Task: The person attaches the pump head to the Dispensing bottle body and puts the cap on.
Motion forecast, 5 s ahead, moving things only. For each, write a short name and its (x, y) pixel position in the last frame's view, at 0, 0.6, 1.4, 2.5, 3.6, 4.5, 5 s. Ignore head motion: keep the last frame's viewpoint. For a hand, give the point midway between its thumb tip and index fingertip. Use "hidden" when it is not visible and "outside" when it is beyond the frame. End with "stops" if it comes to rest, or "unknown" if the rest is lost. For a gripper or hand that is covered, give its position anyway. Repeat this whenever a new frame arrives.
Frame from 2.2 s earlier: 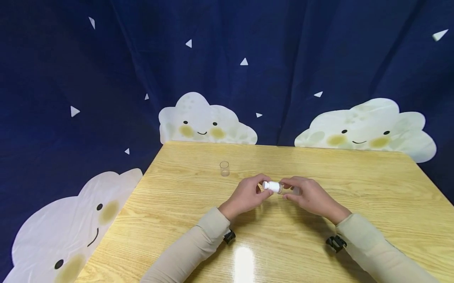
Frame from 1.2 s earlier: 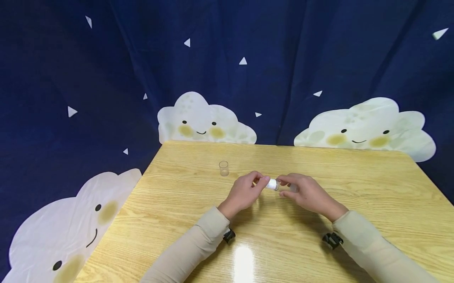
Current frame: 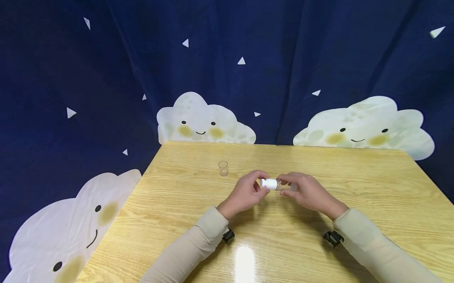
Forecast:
white pump head: (270, 184) (270, 184) (269, 184) (269, 185) (276, 164) (281, 156) (279, 157)
clear dispensing bottle body: (285, 186) (285, 186) (284, 186) (286, 190) (287, 176) (280, 173) (278, 173)
left hand: (271, 184) (272, 178) (271, 184) (273, 184) (256, 178) (250, 182) (251, 184)

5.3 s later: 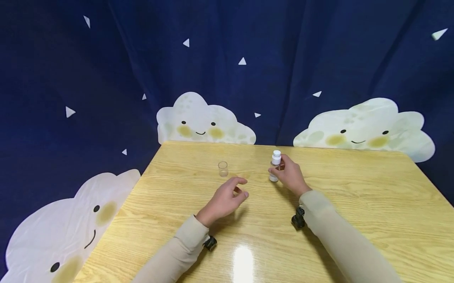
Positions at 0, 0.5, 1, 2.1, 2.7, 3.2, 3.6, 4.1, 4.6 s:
left hand: (250, 187) (252, 189) (253, 187) (231, 167) (224, 161) (225, 163) (228, 166) (229, 169) (227, 165)

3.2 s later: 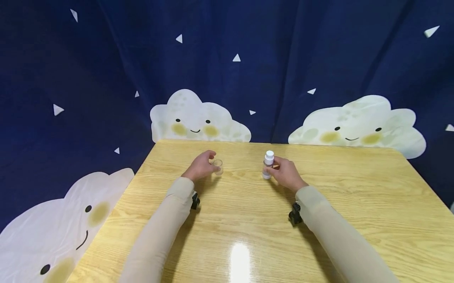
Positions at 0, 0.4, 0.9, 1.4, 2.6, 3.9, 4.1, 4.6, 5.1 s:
clear plastic cap: (218, 167) (219, 167) (218, 166) (217, 164) (232, 162) (245, 164) (244, 163) (243, 164) (243, 159)
left hand: (219, 161) (223, 165) (224, 167) (222, 163) (236, 165) (245, 166) (244, 166) (245, 163) (246, 159)

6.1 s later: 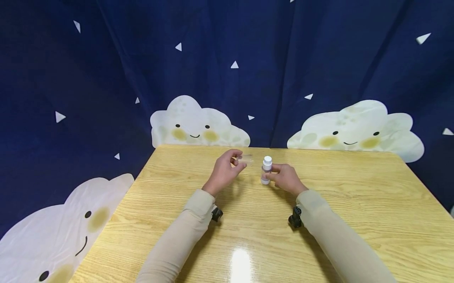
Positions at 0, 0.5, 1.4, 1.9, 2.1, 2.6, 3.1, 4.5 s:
clear plastic cap: (245, 159) (250, 157) (260, 154) (261, 153) (262, 153) (263, 154) (265, 156) (267, 161)
left hand: (246, 158) (250, 154) (264, 152) (266, 151) (267, 152) (266, 153) (270, 155) (270, 159)

